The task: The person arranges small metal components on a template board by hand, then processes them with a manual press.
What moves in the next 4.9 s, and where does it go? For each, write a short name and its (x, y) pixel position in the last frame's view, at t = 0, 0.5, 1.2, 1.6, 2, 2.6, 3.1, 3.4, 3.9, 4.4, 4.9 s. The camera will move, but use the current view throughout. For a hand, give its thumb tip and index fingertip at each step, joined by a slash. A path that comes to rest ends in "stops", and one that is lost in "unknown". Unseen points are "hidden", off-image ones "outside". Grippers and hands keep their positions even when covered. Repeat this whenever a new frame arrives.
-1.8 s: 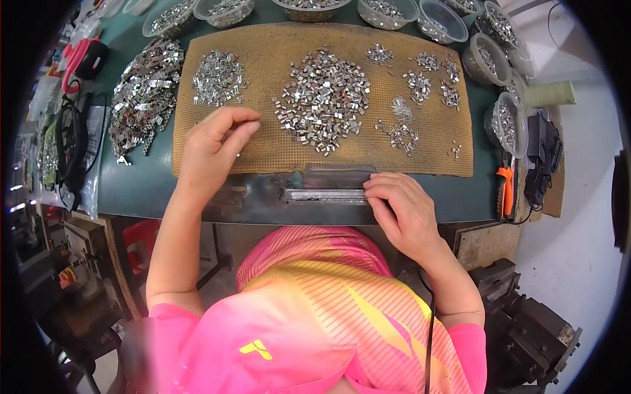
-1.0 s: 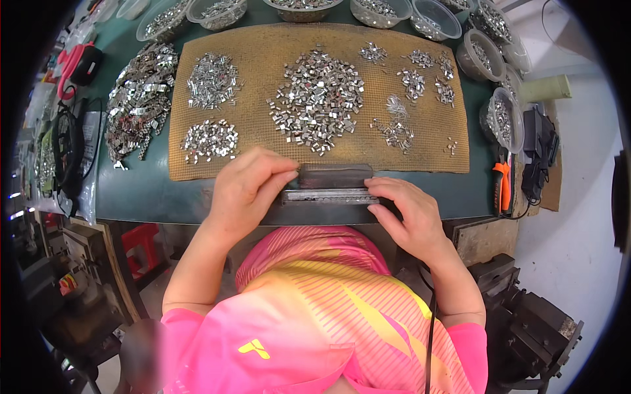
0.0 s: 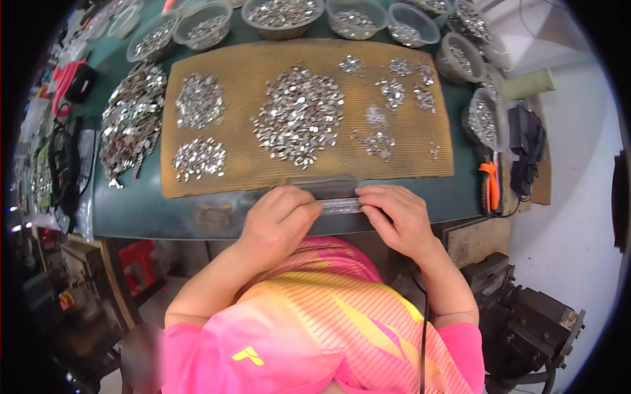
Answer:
small silver metal link: hidden hidden hidden hidden (216, 116) (238, 150) (301, 188) (327, 209) hidden hidden hidden
left hand: (315, 215)/(319, 205) (306, 215)/(313, 203) (219, 137)/(220, 128) (221, 118)/(218, 114) (214, 122)/(207, 120) (229, 158)/(229, 145) (291, 192)/(291, 184) (316, 213)/(320, 205) (318, 217)/(323, 208) (323, 217)/(326, 202) (325, 220)/(327, 205)
right hand: (365, 206)/(365, 199) (392, 162)/(400, 159) (404, 164)/(406, 162) (365, 199)/(365, 191) (351, 209)/(350, 202) (351, 212)/(349, 202) (364, 208)/(365, 202) (364, 208)/(365, 202) (369, 205)/(368, 197) (315, 149)/(311, 143) (226, 126)/(235, 115)

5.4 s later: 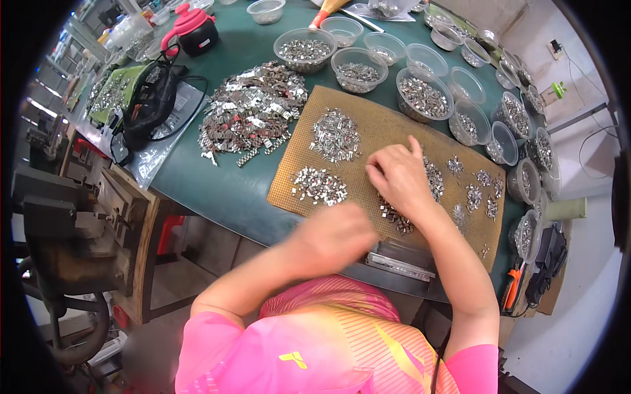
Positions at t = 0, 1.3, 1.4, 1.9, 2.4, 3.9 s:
small silver metal link: hidden (362, 144) (354, 147) (359, 199) (400, 253) hidden
left hand: (362, 247)/(371, 241) (357, 148)/(355, 142) (351, 151)/(347, 146) (354, 203)/(360, 190) (394, 255)/(396, 250) (401, 281)/(409, 271)
right hand: (370, 168)/(374, 167) (415, 273)/(419, 269) (415, 273)/(418, 270) (414, 276)/(416, 268) (428, 280)/(431, 274) (360, 159)/(358, 154)

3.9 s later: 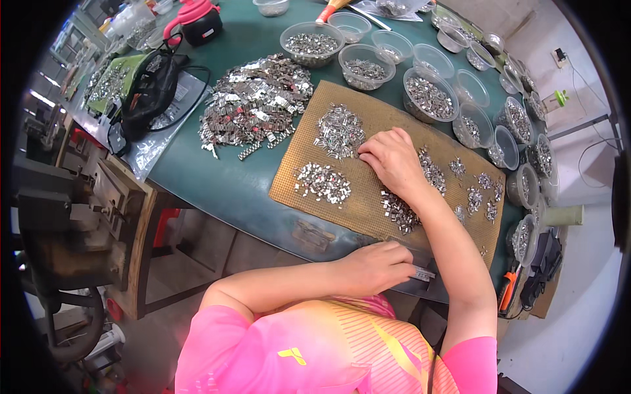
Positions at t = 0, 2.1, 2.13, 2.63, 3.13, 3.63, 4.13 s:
left hand: (401, 280)/(409, 270) (364, 169)/(363, 164) (374, 186)/(373, 180) (408, 275)/(413, 265) (397, 278)/(409, 268) (389, 273)/(407, 266) (382, 269)/(400, 261)
right hand: (364, 157)/(362, 152) (413, 267)/(413, 263) (415, 271)/(415, 268) (418, 269)/(420, 261) (423, 282)/(425, 268) (419, 288)/(428, 271) (419, 289)/(430, 270)

